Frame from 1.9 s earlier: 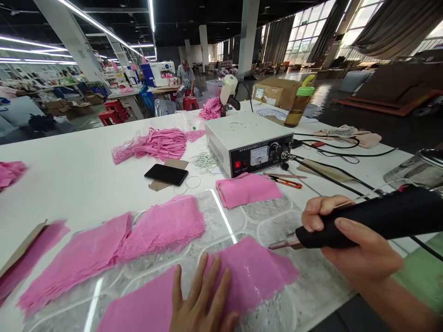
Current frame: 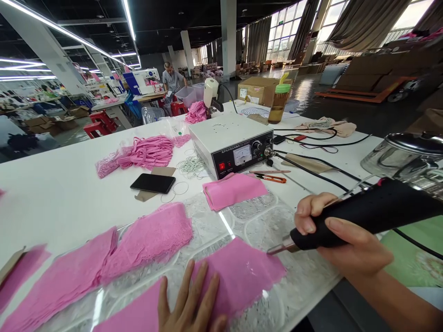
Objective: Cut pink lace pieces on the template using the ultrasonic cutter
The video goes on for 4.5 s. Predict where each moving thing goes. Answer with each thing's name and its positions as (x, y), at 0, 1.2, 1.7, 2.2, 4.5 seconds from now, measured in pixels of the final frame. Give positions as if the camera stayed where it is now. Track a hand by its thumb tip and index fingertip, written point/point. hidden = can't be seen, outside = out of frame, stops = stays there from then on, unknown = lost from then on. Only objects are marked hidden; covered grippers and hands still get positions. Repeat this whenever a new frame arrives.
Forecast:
black ultrasonic cutter handpiece: (367, 215) (366, 206) (308, 221) (277, 228) (277, 228)
pink lace panel with mesh layer: (242, 275) (234, 278) (227, 268) outside outside
pink lace panel with mesh layer: (135, 314) (135, 314) (135, 314) (135, 314) (153, 321)
right hand: (329, 220)/(319, 217) (334, 201)/(331, 197) unknown

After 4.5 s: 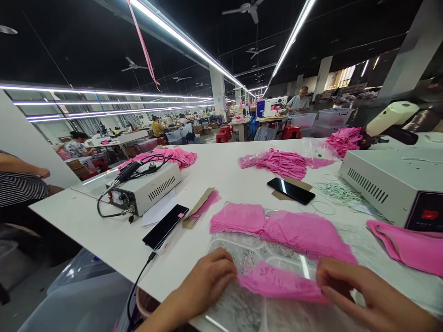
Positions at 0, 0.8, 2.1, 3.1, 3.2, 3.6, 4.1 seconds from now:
pink lace panel with mesh layer: (282, 282) (297, 230) hidden hidden hidden hidden hidden
pink lace panel with mesh layer: (277, 288) (291, 236) hidden hidden hidden hidden hidden
pink lace piece: hidden hidden (302, 252) (312, 303) (317, 306) (312, 304) (370, 279)
pink lace piece: hidden hidden (296, 258) (306, 313) (310, 320) (309, 322) (306, 315)
left hand: (233, 269)/(238, 276) (255, 223)/(263, 221) (257, 253)/(264, 258) (253, 294)/(274, 307) (263, 304)/(289, 312) (287, 331)/(298, 325) (286, 303)/(301, 305)

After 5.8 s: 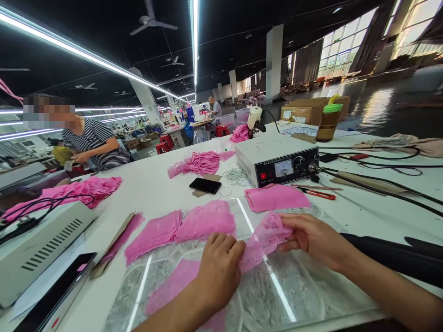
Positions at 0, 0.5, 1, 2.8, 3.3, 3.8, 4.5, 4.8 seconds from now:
pink lace piece: (263, 240) (265, 270) (266, 270) hidden (284, 271) stops
left hand: (237, 259)/(247, 256) (250, 284)/(266, 274) (261, 302)/(272, 288) (210, 283)/(224, 272) (222, 315)/(226, 277) (259, 207)/(257, 199) (259, 201)/(257, 195) unknown
right hand: (277, 221)/(273, 226) (283, 252)/(279, 251) (285, 248)/(288, 254) unknown

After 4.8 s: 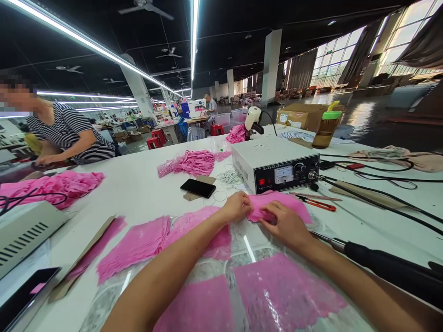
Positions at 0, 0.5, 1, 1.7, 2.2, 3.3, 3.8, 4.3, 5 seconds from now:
plain pink mesh piece: (277, 207) (276, 206) (271, 208) (279, 294) (287, 295) (285, 293) (274, 286) (282, 302) (278, 302)
plain pink mesh piece: (278, 209) (277, 208) (273, 211) (280, 297) (288, 298) (286, 296) (274, 289) (282, 305) (278, 305)
right hand: (261, 218)/(261, 214) (265, 209)/(266, 214) (277, 219)/(268, 217) (331, 290)/(308, 293) (343, 290)/(333, 292) (341, 290)/(341, 303) (336, 284)/(336, 296) (336, 294)/(331, 291) (328, 285)/(332, 304)

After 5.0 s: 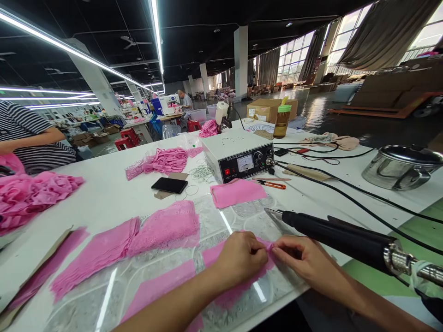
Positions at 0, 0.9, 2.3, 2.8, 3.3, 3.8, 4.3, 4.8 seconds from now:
plain pink mesh piece: (235, 272) (235, 270) (178, 323) (156, 312) (168, 319) (171, 314) (171, 320) (161, 320)
plain pink mesh piece: (237, 275) (236, 273) (224, 283) stops
left hand: (257, 252)/(250, 260) (256, 253)/(251, 262) (146, 284)/(155, 289) (120, 280)/(134, 283) outside (129, 318)/(136, 312) (159, 317)/(177, 299) (138, 304)/(146, 303)
right hand: (272, 248)/(276, 262) (273, 244)/(272, 252) (234, 287)/(231, 273) (174, 298)/(188, 290) (193, 286)/(186, 281) (193, 288)/(182, 279) (193, 301)/(170, 296) (180, 294)/(182, 290)

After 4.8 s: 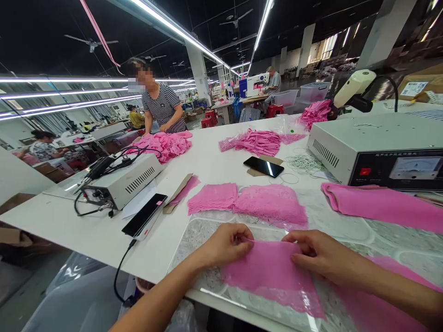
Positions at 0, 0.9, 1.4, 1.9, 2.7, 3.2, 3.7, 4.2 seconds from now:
plain pink mesh piece: (270, 270) (269, 270) (270, 270) (276, 251) stops
plain pink mesh piece: (388, 295) (388, 295) (388, 295) (388, 295) (416, 288) (401, 285) (392, 284) (404, 291)
left hand: (247, 244)/(252, 248) (247, 239)/(250, 241) (249, 239)/(251, 241) (251, 255)/(262, 251) (340, 300)/(357, 287) unknown
right hand: (291, 263)/(286, 261) (307, 282)/(284, 258) (306, 270)/(282, 248) (378, 272)/(359, 273) outside outside outside outside

